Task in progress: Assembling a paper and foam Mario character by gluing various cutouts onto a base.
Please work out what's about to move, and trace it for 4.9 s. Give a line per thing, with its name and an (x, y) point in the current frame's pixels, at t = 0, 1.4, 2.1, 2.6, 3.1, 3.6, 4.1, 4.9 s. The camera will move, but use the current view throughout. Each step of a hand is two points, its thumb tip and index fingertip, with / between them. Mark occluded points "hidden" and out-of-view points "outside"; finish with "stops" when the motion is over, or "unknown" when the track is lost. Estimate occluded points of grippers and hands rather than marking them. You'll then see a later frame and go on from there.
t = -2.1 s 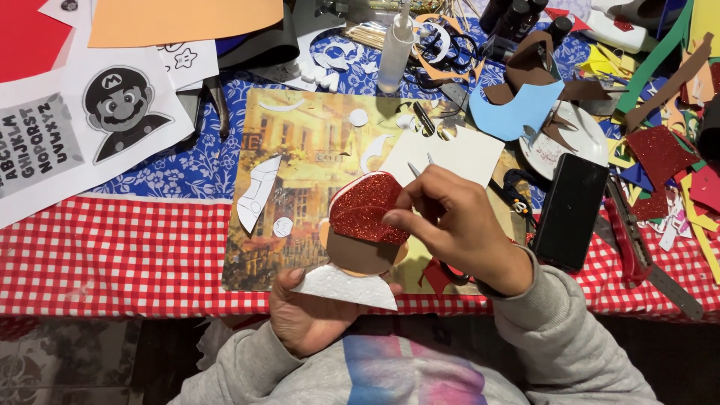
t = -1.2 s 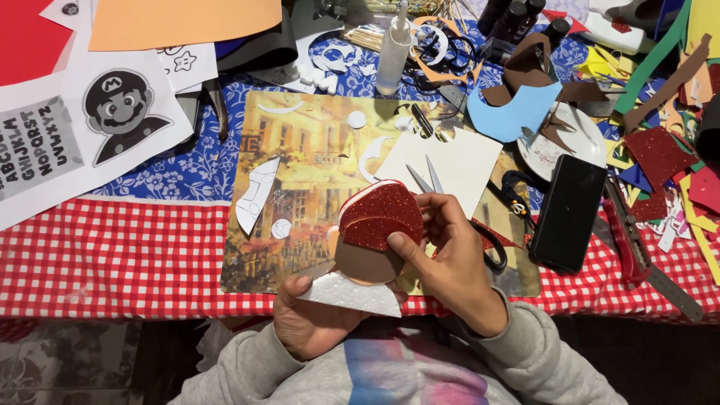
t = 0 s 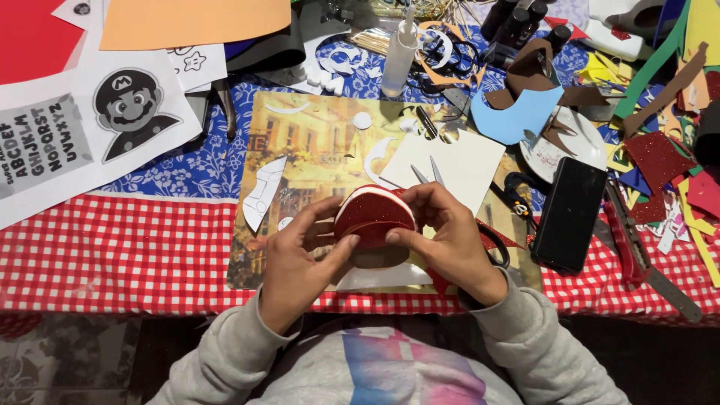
right hand: (390, 236)/(400, 200) (391, 221)/(391, 198) (393, 218)/(394, 196) (391, 220)/(393, 196) (406, 208)/(395, 195) (398, 219)/(393, 196) stops

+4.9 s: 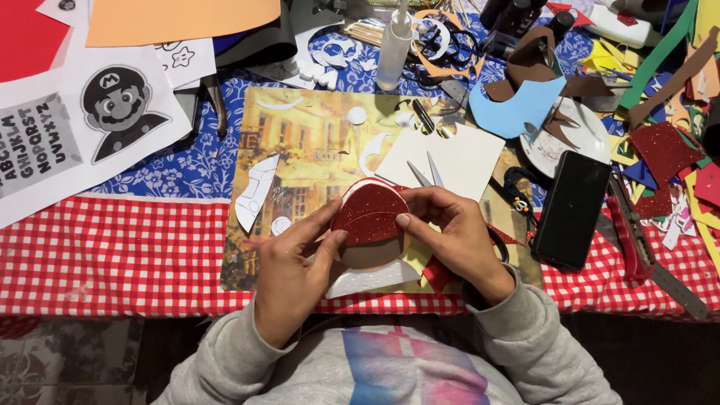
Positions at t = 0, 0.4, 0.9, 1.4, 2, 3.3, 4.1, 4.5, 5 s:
right hand: (400, 220)/(397, 196) (401, 219)/(398, 197) (414, 207)/(399, 198) (404, 216)/(397, 197) (403, 217)/(397, 197) (405, 214)/(395, 199) (400, 220)/(395, 198) stops

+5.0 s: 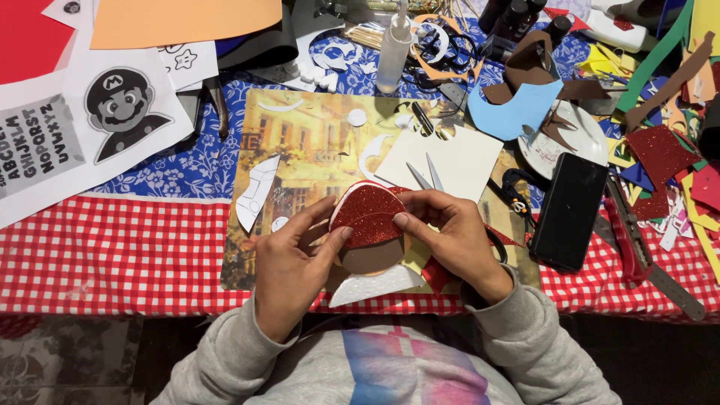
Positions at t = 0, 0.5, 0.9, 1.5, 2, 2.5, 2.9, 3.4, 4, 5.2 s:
foam Mario figure with red cap and white base: (370, 250) (359, 231) (361, 235) (362, 241) (361, 242) (361, 247) (359, 252) (352, 246) (202, 218) (153, 240)
red glitter foam cap brim: (369, 230) (359, 210) (362, 213) (361, 219) (359, 222) (360, 228) (361, 234) (474, 230) (676, 285) (436, 243)
left hand: (345, 232)/(336, 197) (329, 211)/(323, 184) (339, 215)/(334, 187) (338, 218)/(335, 192) (338, 217)/(336, 196) (340, 221)/(339, 197) (338, 220)/(341, 199) (324, 215)/(326, 196) (144, 195)/(149, 175) (411, 297)/(425, 264)
right hand: (400, 220)/(396, 197) (427, 199)/(423, 183) (383, 222)/(386, 192) (368, 235)/(373, 199) (371, 234)/(370, 199) (366, 244)/(376, 210) (374, 232)/(384, 216) (461, 204)/(459, 196) (690, 246)/(675, 263) (421, 249)/(410, 238)

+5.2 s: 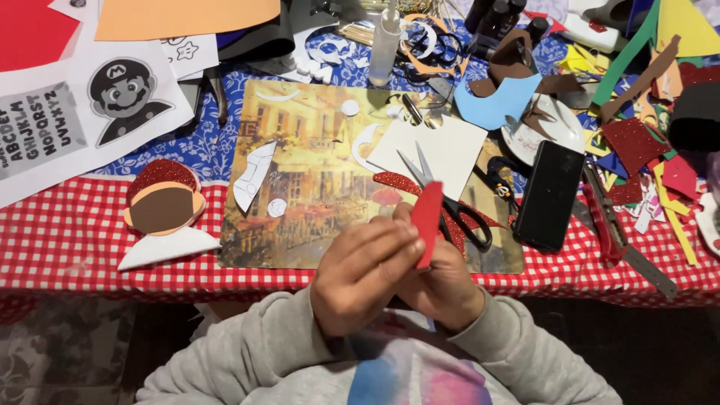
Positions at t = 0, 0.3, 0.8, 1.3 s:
red glitter foam cap brim: (426, 223) (430, 237) (403, 243) (380, 247)
left hand: (404, 274)/(416, 239) (401, 283)/(400, 264) (320, 397)/(318, 383) (379, 297)/(388, 291)
right hand: (412, 233)/(402, 224) (412, 250)/(410, 237) (402, 237)/(395, 244) (442, 219)/(433, 186)

